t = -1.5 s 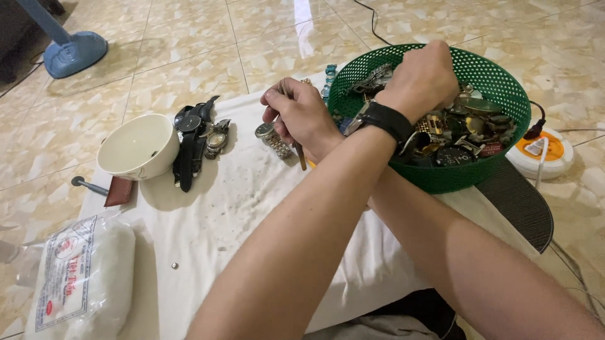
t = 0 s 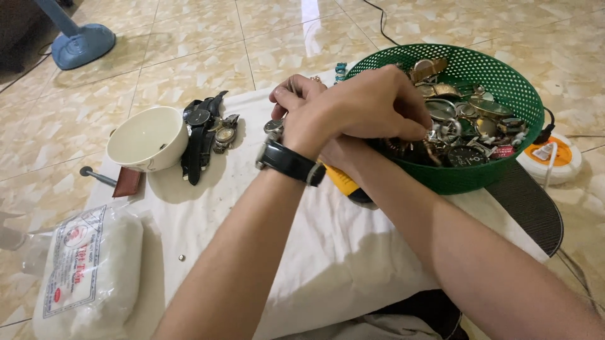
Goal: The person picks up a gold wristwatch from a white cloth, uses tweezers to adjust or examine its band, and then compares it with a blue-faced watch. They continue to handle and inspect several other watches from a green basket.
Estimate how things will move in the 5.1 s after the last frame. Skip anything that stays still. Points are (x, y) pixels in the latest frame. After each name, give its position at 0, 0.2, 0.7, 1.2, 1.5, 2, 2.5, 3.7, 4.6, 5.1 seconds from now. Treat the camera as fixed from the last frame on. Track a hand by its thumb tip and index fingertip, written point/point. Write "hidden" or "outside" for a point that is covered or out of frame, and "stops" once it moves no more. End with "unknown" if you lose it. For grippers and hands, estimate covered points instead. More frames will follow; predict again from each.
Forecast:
black wristwatch: hidden hidden (435, 101) (412, 54) (411, 18) hidden hidden hidden (421, 101) (438, 97)
gold square watch with wide link band: hidden (405, 143) (406, 131) (406, 131) (406, 131) (406, 131) (406, 131) (406, 131) (410, 130) (432, 117)
left hand: (422, 131)/(429, 128) (419, 122)/(402, 96) (435, 113)/(436, 79) (418, 64)/(415, 42) (413, 33)/(408, 6) (405, 108)/(450, 107) (400, 112)/(425, 117) (374, 102)/(392, 104) (413, 138)/(405, 105) (437, 145)/(441, 73)

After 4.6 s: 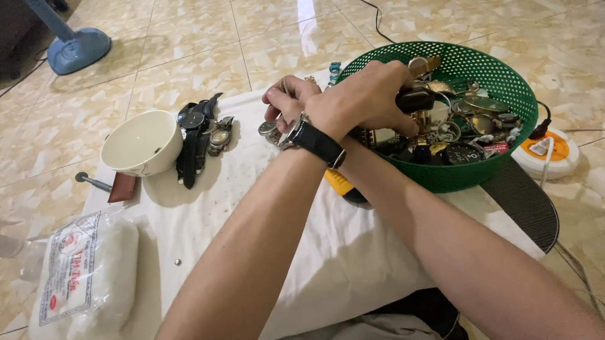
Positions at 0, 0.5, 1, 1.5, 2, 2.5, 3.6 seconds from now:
black wristwatch: (414, 99) (431, 94) (441, 91) (438, 94) (430, 78) (404, 104) (431, 99)
gold square watch with wide link band: (402, 128) (425, 115) (427, 101) (388, 114) (361, 123) hidden hidden
left hand: (408, 136)/(399, 103) (431, 142)/(434, 70) (423, 135)/(432, 73) (421, 133)/(440, 71) (425, 104)/(429, 55) (389, 133)/(419, 80) (401, 120)/(421, 73)

